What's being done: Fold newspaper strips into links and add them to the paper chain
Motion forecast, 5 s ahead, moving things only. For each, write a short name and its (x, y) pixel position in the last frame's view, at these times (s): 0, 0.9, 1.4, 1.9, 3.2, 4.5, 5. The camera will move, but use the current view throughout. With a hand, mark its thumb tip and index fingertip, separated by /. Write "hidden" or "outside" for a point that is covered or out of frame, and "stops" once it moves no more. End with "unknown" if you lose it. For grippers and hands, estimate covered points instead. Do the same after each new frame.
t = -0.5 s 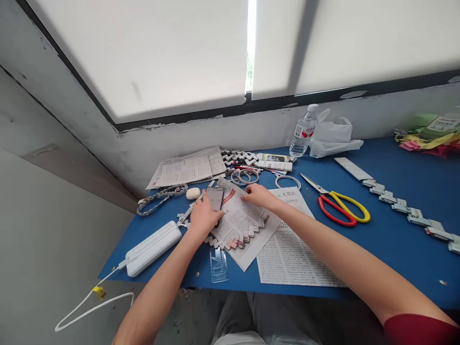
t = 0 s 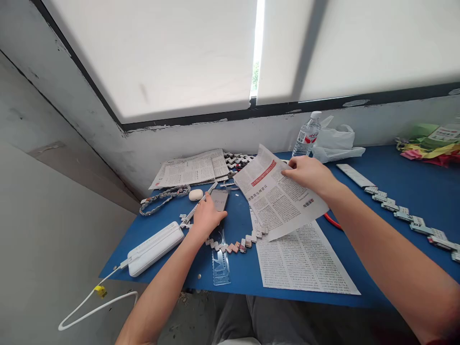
newspaper sheet with red banner: (279, 195) (322, 217) (312, 224) (316, 228) (312, 232) stops
newspaper strip: (201, 201) (201, 201) (201, 201) (204, 195) (278, 196) (260, 211) (259, 212)
left hand: (224, 213)/(207, 191) (217, 291)/(225, 263) (206, 268)/(213, 249) (193, 209)/(195, 210) (256, 206)/(256, 219) (255, 213)/(256, 214) (248, 209)/(249, 214)
right hand: (285, 174)/(286, 175) (328, 201)/(331, 196) (322, 205)/(322, 202) (329, 210)/(329, 200) (274, 202)/(272, 199) (261, 211)/(260, 213) (265, 207)/(259, 210)

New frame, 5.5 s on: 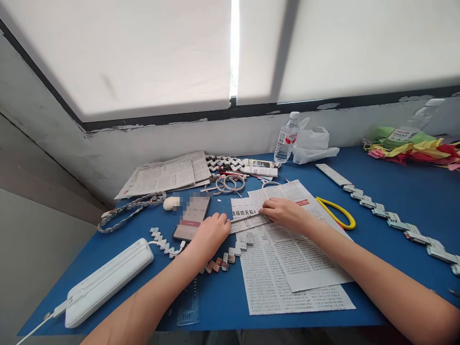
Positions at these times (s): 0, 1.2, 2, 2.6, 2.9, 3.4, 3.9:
left hand: (216, 229)/(225, 230) (218, 227)/(224, 228) (225, 227)/(226, 231) (217, 241)/(225, 241) (222, 230)/(227, 233) (216, 242)/(225, 241) (223, 250)/(239, 232)
right hand: (268, 212)/(260, 216) (251, 219)/(249, 223) (257, 217)/(254, 220) (267, 223)/(263, 229) (258, 220)/(255, 224) (265, 226)/(262, 233) (270, 233)/(247, 230)

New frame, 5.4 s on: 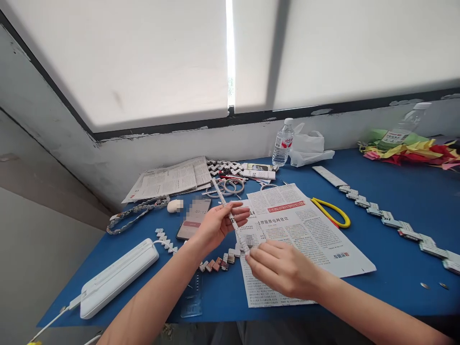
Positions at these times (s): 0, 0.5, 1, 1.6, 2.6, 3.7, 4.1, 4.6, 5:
newspaper strip: (231, 218) (237, 234) (235, 217) (231, 218) (241, 238) (252, 230) (251, 222) stops
left hand: (234, 203)/(243, 205) (240, 212)/(249, 212) (233, 202)/(243, 208) (231, 202)/(241, 221) (249, 217)/(255, 239) (258, 231)/(257, 251) (251, 222)/(247, 240) (251, 221)/(246, 240) (248, 218)/(250, 229)
right hand: (250, 268)/(247, 268) (241, 228)/(232, 228) (235, 237)/(244, 244) (246, 222)/(246, 233) (249, 218)/(244, 212) (253, 231)/(254, 229) (257, 226)/(253, 225) (253, 225)/(252, 219) (255, 219)/(253, 217)

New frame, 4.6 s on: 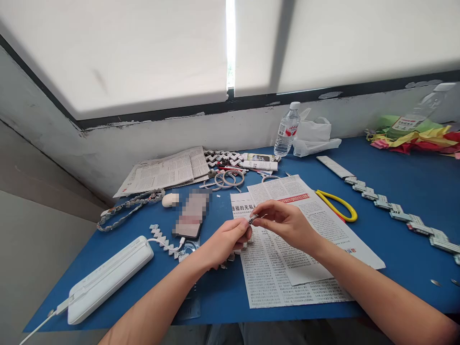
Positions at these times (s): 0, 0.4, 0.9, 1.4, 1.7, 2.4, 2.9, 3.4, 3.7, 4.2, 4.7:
newspaper strip: (252, 219) (251, 221) (253, 205) (254, 205) (254, 204) (255, 207) (252, 205) (243, 207) (242, 222) (246, 209) (243, 217)
left hand: (252, 218)/(247, 239) (249, 216)/(251, 226) (239, 210)/(240, 217) (239, 209)/(230, 206) (238, 211)/(232, 209) (238, 214)/(229, 217) (232, 208)/(227, 210) (233, 200)/(233, 196) (236, 201)/(239, 200) (237, 209)/(241, 206) (238, 223)/(240, 234)
right hand: (254, 223)/(253, 216) (257, 216)/(255, 214) (270, 196)/(270, 193) (271, 197)/(272, 194) (271, 196)/(273, 194) (276, 202)/(278, 200) (275, 202)/(278, 200) (265, 224)/(262, 224) (250, 248)/(253, 236) (261, 213)/(256, 211) (250, 219)/(252, 222)

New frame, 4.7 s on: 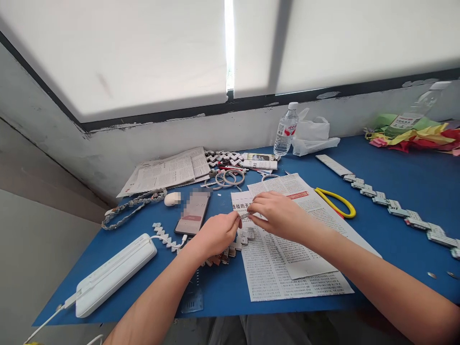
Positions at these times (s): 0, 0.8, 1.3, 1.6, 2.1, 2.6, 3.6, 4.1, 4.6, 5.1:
newspaper strip: (244, 214) (239, 214) (240, 221) (241, 232) (248, 227) (244, 220) (252, 232) (249, 232) (245, 217) (247, 221)
left hand: (239, 220)/(241, 231) (241, 218)/(232, 228) (244, 222)/(228, 229) (242, 242)/(226, 238) (252, 229)/(252, 245) (254, 219)/(249, 235) (259, 239)/(257, 257) (257, 226)/(253, 252) (252, 218)/(245, 239) (253, 220)/(256, 242)
right hand: (251, 215)/(253, 219) (246, 219)/(256, 227) (247, 224)/(254, 234) (254, 237)/(262, 245) (257, 210)/(257, 218) (243, 215)/(246, 222) (255, 238)/(256, 237) (251, 241)/(251, 242) (247, 227)/(246, 227) (246, 226)/(246, 223)

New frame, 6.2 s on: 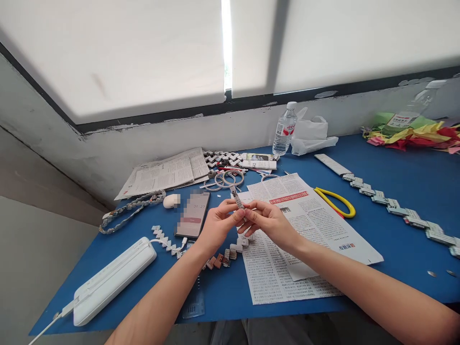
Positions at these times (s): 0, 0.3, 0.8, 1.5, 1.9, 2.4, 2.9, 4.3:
newspaper strip: (237, 199) (241, 204) (254, 222) (249, 215) (252, 216) (252, 216) (249, 215) (250, 204)
left hand: (248, 210)/(251, 210) (245, 210)/(243, 222) (252, 222)/(252, 235) (248, 222)/(252, 217) (245, 224)/(251, 218) (246, 223)/(254, 216) (249, 215)/(253, 218) (252, 214)/(253, 221)
right hand: (243, 212)/(240, 216) (255, 199)/(249, 203) (259, 221)/(257, 227) (260, 217)/(254, 218) (259, 219)/(251, 210) (261, 215)/(252, 214) (255, 220)/(247, 214) (247, 207)/(243, 207)

